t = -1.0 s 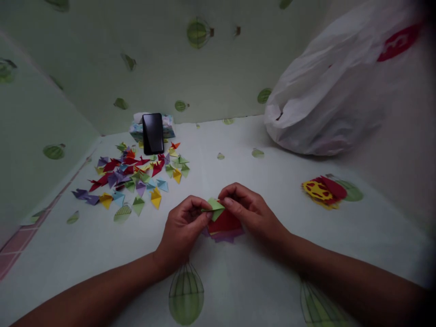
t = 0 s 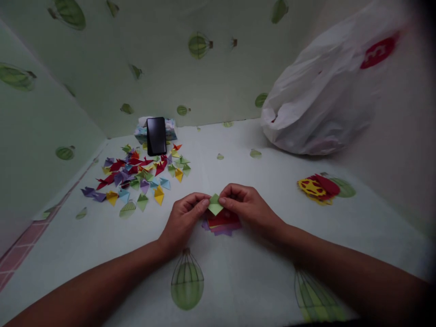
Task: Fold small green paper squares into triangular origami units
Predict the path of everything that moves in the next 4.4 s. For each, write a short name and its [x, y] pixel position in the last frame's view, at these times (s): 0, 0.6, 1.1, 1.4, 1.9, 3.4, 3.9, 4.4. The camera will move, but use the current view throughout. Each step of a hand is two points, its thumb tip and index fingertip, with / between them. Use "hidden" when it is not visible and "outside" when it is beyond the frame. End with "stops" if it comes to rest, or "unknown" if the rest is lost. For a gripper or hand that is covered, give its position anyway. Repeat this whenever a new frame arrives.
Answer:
right hand: [217, 200]/[222, 203] [218, 198]/[223, 203] [219, 204]/[219, 206] [219, 204]/[220, 206] [218, 202]/[219, 206] [220, 203]/[215, 205] [221, 205]/[212, 206] [223, 205]/[213, 209]

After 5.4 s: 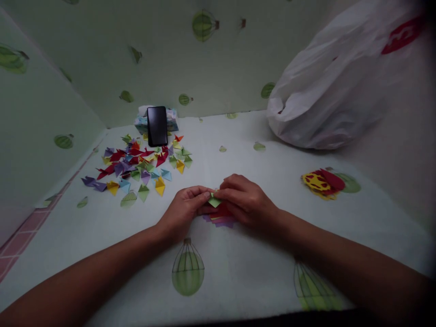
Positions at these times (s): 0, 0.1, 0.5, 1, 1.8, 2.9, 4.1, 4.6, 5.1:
right hand: [224, 197]/[216, 204] [222, 199]/[216, 204] [224, 193]/[219, 193] [221, 193]/[223, 197] [224, 197]/[225, 200] [219, 199]/[223, 204] [222, 197]/[227, 203] [220, 196]/[223, 202] [219, 197]/[223, 203]

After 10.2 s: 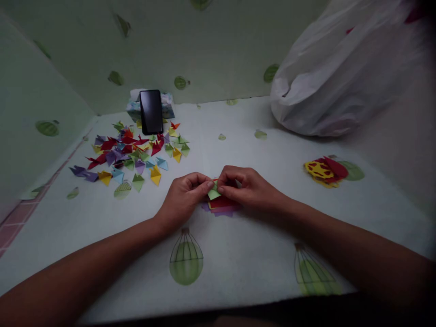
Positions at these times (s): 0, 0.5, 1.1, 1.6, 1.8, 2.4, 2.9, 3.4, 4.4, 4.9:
small folded green paper: [214, 192] [214, 190] [216, 188] [211, 184] [212, 184] [212, 184] [213, 183] [214, 184] [210, 179] [210, 179]
left hand: [217, 182]/[214, 188] [216, 182]/[214, 187] [218, 183]/[214, 186] [213, 179]/[211, 181] [214, 179]/[212, 181] [215, 180]/[215, 182] [220, 187]/[218, 181] [220, 189]/[218, 182] [215, 182]/[212, 177] [215, 182]/[212, 176]
right hand: [219, 189]/[223, 193] [221, 187]/[224, 191] [222, 183]/[225, 189] [218, 186]/[217, 187] [218, 185]/[217, 188] [220, 185]/[220, 190] [221, 184]/[223, 187] [220, 186]/[220, 182] [222, 182]/[220, 183] [223, 181]/[220, 186]

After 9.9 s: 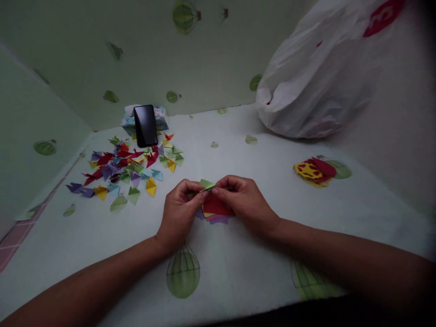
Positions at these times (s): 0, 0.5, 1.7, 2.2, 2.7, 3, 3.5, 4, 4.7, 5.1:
small folded green paper: [207, 185] [209, 187] [205, 191] stops
left hand: [211, 191]/[205, 192] [213, 193]/[206, 192] [208, 189]/[204, 190] [204, 186]/[204, 191] [204, 186]/[205, 189] [203, 187]/[204, 187] [208, 198]/[209, 188] [208, 197]/[206, 187] [208, 196]/[205, 188] [206, 192]/[204, 186]
right hand: [211, 189]/[215, 194] [211, 190]/[216, 193] [214, 191]/[211, 195] [214, 190]/[210, 195] [214, 189]/[210, 196] [214, 191]/[210, 195] [212, 194]/[213, 197] [212, 194]/[214, 198] [211, 196]/[213, 200] [207, 199]/[211, 199]

